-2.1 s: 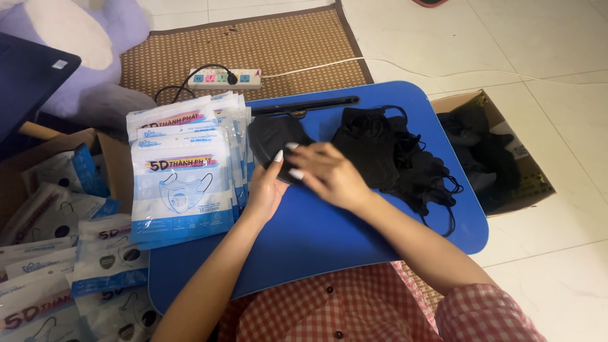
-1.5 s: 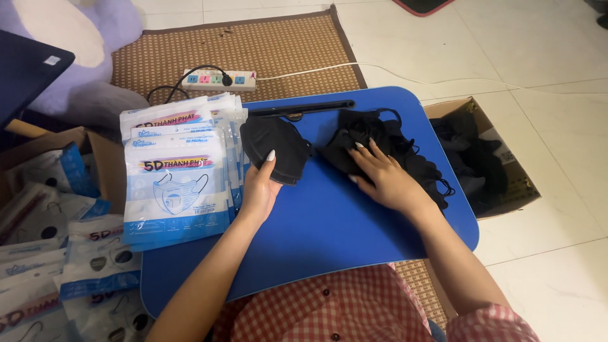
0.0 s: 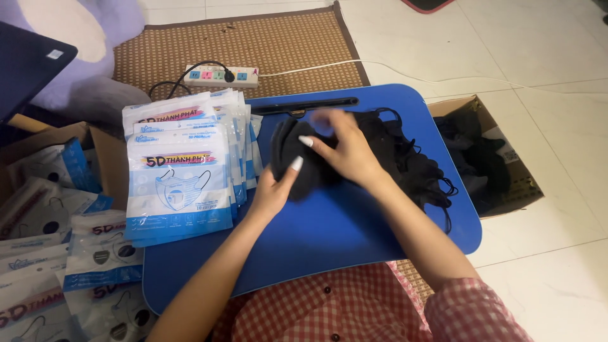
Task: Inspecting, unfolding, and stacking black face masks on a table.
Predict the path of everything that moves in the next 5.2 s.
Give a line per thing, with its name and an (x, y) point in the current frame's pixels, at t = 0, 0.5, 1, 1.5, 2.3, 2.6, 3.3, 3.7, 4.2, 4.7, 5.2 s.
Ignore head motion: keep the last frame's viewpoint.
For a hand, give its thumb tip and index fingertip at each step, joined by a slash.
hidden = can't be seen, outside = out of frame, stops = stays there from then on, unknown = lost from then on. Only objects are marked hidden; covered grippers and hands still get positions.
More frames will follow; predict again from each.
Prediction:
stack of black face masks: (293, 154) (283, 147) (276, 148) (276, 149) (287, 154) (284, 155) (281, 144) (276, 145) (276, 144) (283, 151) (287, 147)
black face mask: (300, 157) (285, 148) (279, 149) (279, 150) hidden hidden hidden hidden hidden hidden hidden
black face mask: hidden (353, 163) (365, 156) (390, 119) (331, 177) (323, 173) (286, 148) (282, 148) (282, 148) hidden hidden
black face mask: hidden hidden (351, 121) (351, 121) (351, 121) (351, 121) (353, 125) (361, 110) (357, 103) (296, 163) (289, 149)
left hand: (297, 166)/(298, 156) (284, 157)/(282, 153) (279, 151)/(276, 150) (281, 153)/(277, 151) (287, 148)/(280, 151) (289, 150)/(290, 153) (284, 150)/(279, 145) (281, 145)/(276, 145) (275, 147)/(275, 143) (290, 146)/(286, 142) (304, 163)/(291, 131)
right hand: (307, 144)/(313, 119) (331, 153)/(333, 112) (378, 191)/(372, 151) (416, 132)/(407, 124) (351, 162)/(344, 149) (327, 151)/(328, 149) (355, 144)/(362, 117) (384, 115)/(381, 112) (403, 87)/(402, 76) (298, 132)/(288, 127) (291, 155)/(279, 119)

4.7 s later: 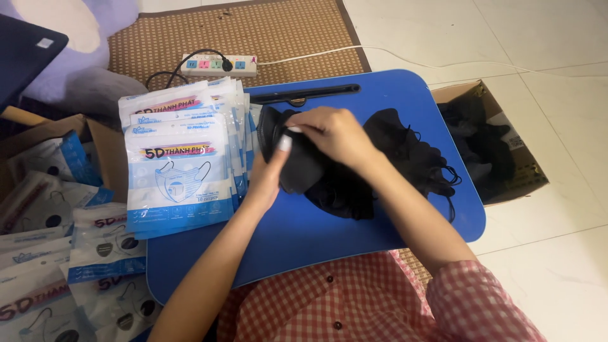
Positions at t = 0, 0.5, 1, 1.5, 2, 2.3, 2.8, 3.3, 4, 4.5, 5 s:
stack of black face masks: (286, 145) (290, 142) (275, 134) (277, 136) (316, 157) (310, 151) (282, 139) (286, 136) (282, 131) (279, 129) (279, 127)
black face mask: (299, 157) (292, 143) (277, 135) (281, 138) hidden hidden hidden hidden hidden hidden hidden
black face mask: (342, 194) (342, 194) (342, 194) (338, 172) (365, 159) stops
left hand: (292, 141)/(288, 137) (307, 157)/(293, 126) (274, 140)/(273, 133) (276, 141)/(273, 134) (307, 147)/(309, 148) (295, 142)/(299, 146) (276, 140)/(281, 129) (268, 139)/(274, 126) (269, 141)/(279, 128) (264, 138)/(274, 123) (265, 138)/(277, 125)
right hand: (301, 126)/(290, 121) (294, 149)/(282, 112) (325, 184)/(316, 143) (357, 152)/(358, 132) (313, 164)/(319, 144) (321, 152)/(333, 125) (287, 165)/(292, 127) (323, 139)/(314, 110) (294, 162)/(298, 118) (306, 146)/(311, 106) (293, 160)/(296, 120)

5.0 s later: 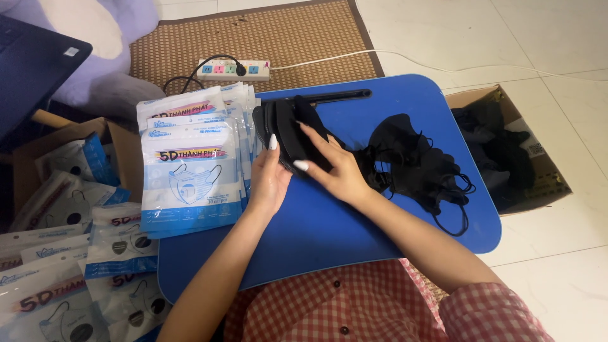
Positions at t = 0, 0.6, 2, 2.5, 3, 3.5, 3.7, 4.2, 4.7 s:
stack of black face masks: (288, 133) (289, 132) (289, 130) (296, 133) (295, 129) stops
right hand: (301, 165)/(304, 126) (326, 143)/(320, 109) (297, 168)/(303, 126) (340, 140)/(330, 113) (309, 154)/(310, 123) (310, 155)/(312, 120) (333, 134)/(336, 97) (308, 155)/(310, 120) (309, 156)/(311, 124)

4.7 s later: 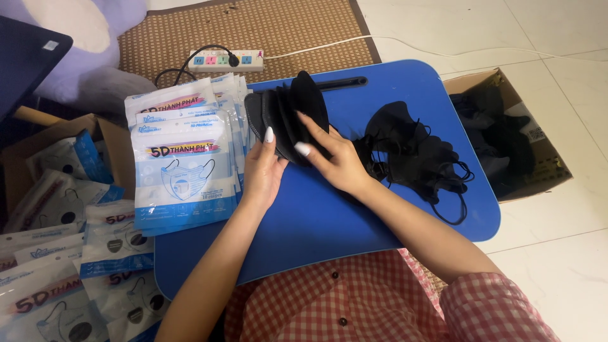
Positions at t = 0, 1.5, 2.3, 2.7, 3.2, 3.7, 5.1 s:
stack of black face masks: (288, 120) (289, 121) (290, 118) (291, 117) (302, 117) (265, 131) (287, 133)
left hand: (273, 134)/(279, 119) (274, 137)/(284, 129) (269, 139)/(274, 127) (285, 139)/(286, 123) (265, 138)/(261, 125) (257, 134)/(258, 126) (267, 125)/(269, 125)
right hand: (304, 150)/(304, 117) (307, 148)/(305, 114) (321, 137)/(307, 112) (299, 156)/(298, 122) (338, 123)/(335, 94) (320, 128)/(316, 108) (324, 118)/(317, 124)

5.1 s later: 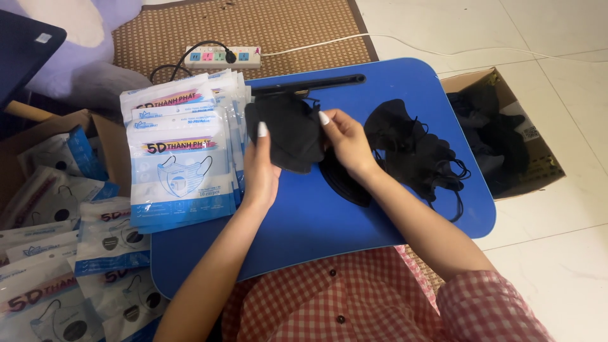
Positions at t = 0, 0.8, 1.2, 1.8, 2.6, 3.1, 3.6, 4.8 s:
stack of black face masks: (287, 131) (295, 143) (283, 125) (303, 141) (270, 130) (290, 124) (315, 95) (338, 80)
blue and white plastic mask pouch: (181, 170) (181, 170) (181, 170) (181, 170) (181, 170) (181, 170) (184, 169) (193, 133)
left hand: (267, 123)/(269, 122) (272, 129)/(281, 127) (290, 144)/(279, 126) (310, 153)/(306, 131) (269, 129)/(266, 123) (283, 135)/(285, 133) (234, 137)/(226, 108) (138, 109)/(143, 98)
right hand: (324, 116)/(317, 122) (333, 136)/(315, 141) (342, 117)/(328, 80) (282, 170)/(289, 130) (310, 133)/(313, 147) (307, 139)/(304, 137) (323, 119)/(317, 110) (347, 101)/(340, 97)

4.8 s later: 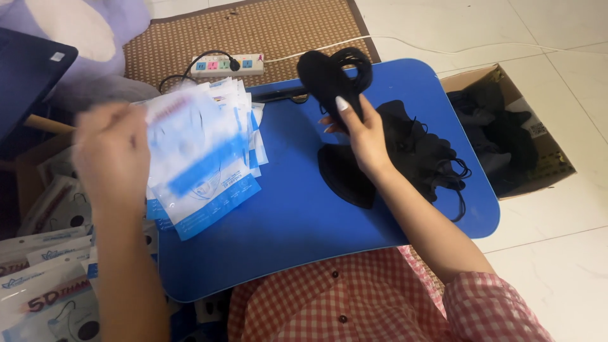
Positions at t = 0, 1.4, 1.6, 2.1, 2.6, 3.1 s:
stack of black face masks: (332, 84) (326, 132) (319, 130) hidden hidden hidden
blue and white plastic mask pouch: (193, 141) (269, 105) (266, 100) (295, 104) (303, 91) (110, 121)
left hand: (139, 120)/(143, 109) (284, 136)/(284, 128) (289, 137)/(287, 128) (316, 149)/(320, 140) (288, 127)/(303, 111) (53, 180)/(52, 192)
right hand: (341, 104)/(335, 100) (340, 131)/(343, 140) (335, 125)/(336, 133) (322, 132)/(320, 133) (345, 107)/(339, 133) (406, 77)/(376, 79)

